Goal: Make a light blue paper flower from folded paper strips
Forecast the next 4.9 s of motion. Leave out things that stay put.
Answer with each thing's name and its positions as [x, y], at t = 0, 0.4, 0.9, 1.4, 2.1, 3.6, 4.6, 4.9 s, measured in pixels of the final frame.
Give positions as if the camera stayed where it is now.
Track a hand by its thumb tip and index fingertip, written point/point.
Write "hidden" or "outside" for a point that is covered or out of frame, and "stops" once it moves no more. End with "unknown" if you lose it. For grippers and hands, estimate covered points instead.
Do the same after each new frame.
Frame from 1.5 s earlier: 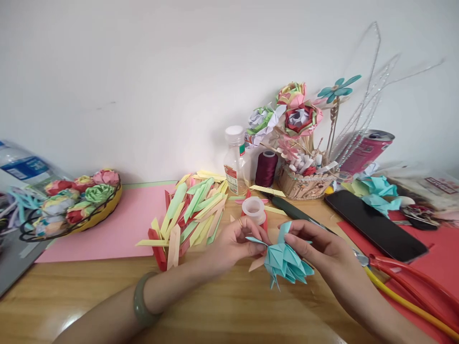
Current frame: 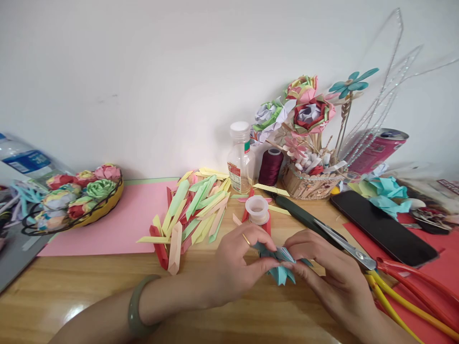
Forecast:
light blue paper flower: [282, 265] [281, 265] [281, 270] [283, 278] [283, 277] [274, 239] [276, 236] [265, 228]
left hand: [280, 259]/[276, 253] [282, 260]/[276, 254] [285, 267]/[279, 261] [281, 261]/[275, 259] [279, 260]/[273, 259] [269, 250]/[274, 260] [262, 239]/[255, 241] [254, 222]/[246, 224]
right hand: [284, 260]/[285, 264] [286, 263]/[285, 266] [283, 261]/[285, 267] [282, 257]/[281, 261] [285, 258]/[288, 264] [283, 248]/[285, 251] [286, 244]/[295, 260] [291, 233]/[298, 249]

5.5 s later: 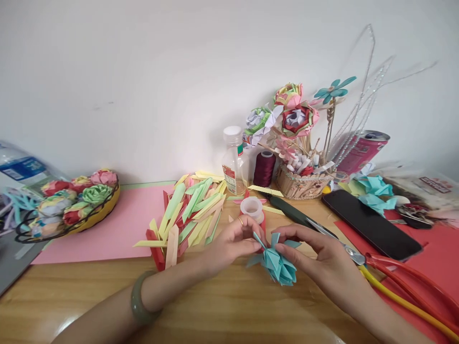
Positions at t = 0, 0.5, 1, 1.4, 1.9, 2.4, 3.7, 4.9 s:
light blue paper flower: [278, 261] [271, 257] [271, 256] [272, 256] [272, 258] [272, 256] [271, 282] [269, 272]
left hand: [267, 243]/[259, 240] [273, 253]/[266, 247] [273, 253]/[267, 248] [271, 252]/[267, 249] [271, 251]/[267, 248] [269, 251]/[267, 249] [269, 266]/[264, 254] [258, 252]/[271, 265]
right hand: [274, 245]/[271, 242] [277, 250]/[273, 242] [278, 253]/[275, 249] [278, 252]/[275, 248] [281, 251]/[274, 248] [281, 249]/[276, 245] [269, 260]/[271, 262] [282, 263]/[277, 272]

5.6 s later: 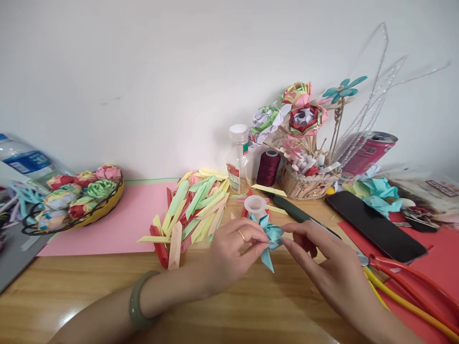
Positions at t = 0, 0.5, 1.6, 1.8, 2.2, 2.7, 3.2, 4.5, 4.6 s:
light blue paper flower: [269, 238] [268, 236] [273, 244] [268, 248] [274, 269] [271, 257] [272, 259] [276, 265] [276, 265]
left hand: [267, 244]/[269, 246] [265, 242]/[267, 245] [260, 229]/[255, 228] [256, 229]/[253, 229] [260, 248]/[260, 245] [273, 250]/[276, 239] [269, 248]/[267, 244] [274, 254]/[268, 249] [273, 253]/[267, 250]
right hand: [285, 241]/[281, 234] [278, 239]/[283, 252] [304, 218]/[296, 219] [285, 232]/[279, 247] [275, 245]/[270, 249] [282, 251]/[274, 238] [282, 256]/[281, 250] stops

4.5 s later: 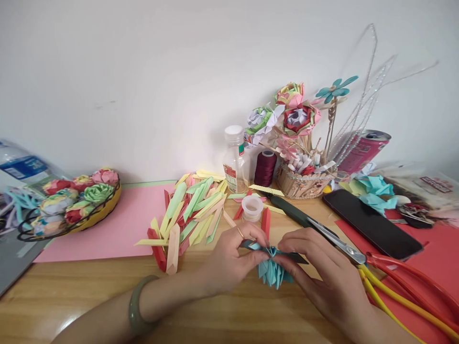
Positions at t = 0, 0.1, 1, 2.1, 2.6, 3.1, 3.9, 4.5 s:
light blue paper flower: [273, 266] [273, 265] [273, 269] [276, 290] [274, 287] [273, 286] [270, 272] [269, 244]
left hand: [270, 254]/[264, 249] [269, 253]/[264, 250] [271, 255]/[268, 253] [278, 271]/[270, 258] [276, 270]/[266, 256] [273, 266]/[265, 262] [258, 256]/[262, 262] [264, 242]/[268, 246]
right hand: [278, 254]/[278, 252] [278, 254]/[278, 253] [282, 256]/[283, 266] [272, 263]/[277, 266] [271, 261]/[279, 269] [270, 263]/[275, 272] [280, 261]/[274, 266] [291, 248]/[284, 246]

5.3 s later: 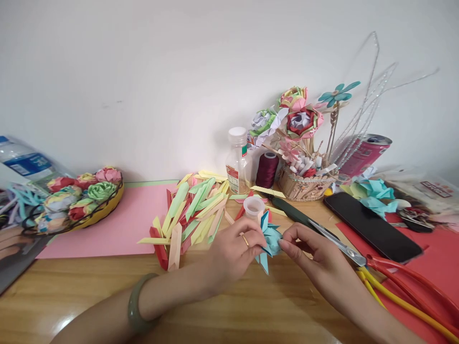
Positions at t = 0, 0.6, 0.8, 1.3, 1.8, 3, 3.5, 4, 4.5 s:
light blue paper flower: [269, 241] [269, 231] [278, 245] [277, 252] [275, 259] [277, 253] stops
left hand: [260, 243]/[268, 251] [254, 234]/[252, 235] [262, 239]/[255, 236] [259, 239]/[255, 245] [265, 251]/[268, 247] [266, 253]/[286, 238] [259, 248]/[281, 240] [260, 247]/[278, 243] [261, 246]/[275, 241]
right hand: [279, 240]/[283, 252] [290, 227]/[292, 237] [298, 220]/[288, 222] [286, 227]/[270, 238] [275, 247]/[270, 246] [284, 247]/[283, 241] [281, 249]/[287, 247] stops

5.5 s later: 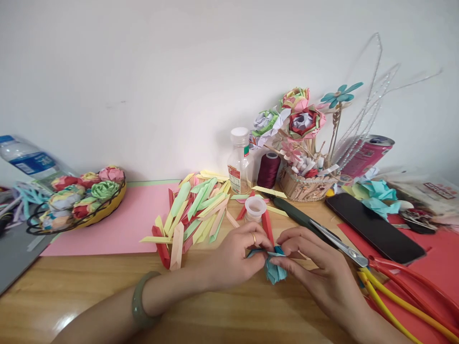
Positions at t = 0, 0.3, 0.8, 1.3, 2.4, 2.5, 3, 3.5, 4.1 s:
light blue paper flower: [275, 265] [274, 269] [270, 272] [270, 272] [265, 246] [265, 246] [264, 249] [262, 250] [270, 255]
left hand: [266, 255]/[276, 257] [278, 252]/[273, 254] [275, 256]/[268, 249] [264, 253]/[268, 256] [283, 268]/[273, 224] [282, 257]/[275, 226] [262, 230]/[275, 232] [257, 226]/[272, 230] [260, 237]/[279, 236]
right hand: [275, 255]/[283, 261] [275, 252]/[279, 260] [272, 251]/[272, 255] [279, 257]/[275, 259] [273, 246]/[278, 262] [272, 248]/[275, 262] [268, 251]/[274, 269] [269, 251]/[276, 273] [271, 261]/[263, 244]

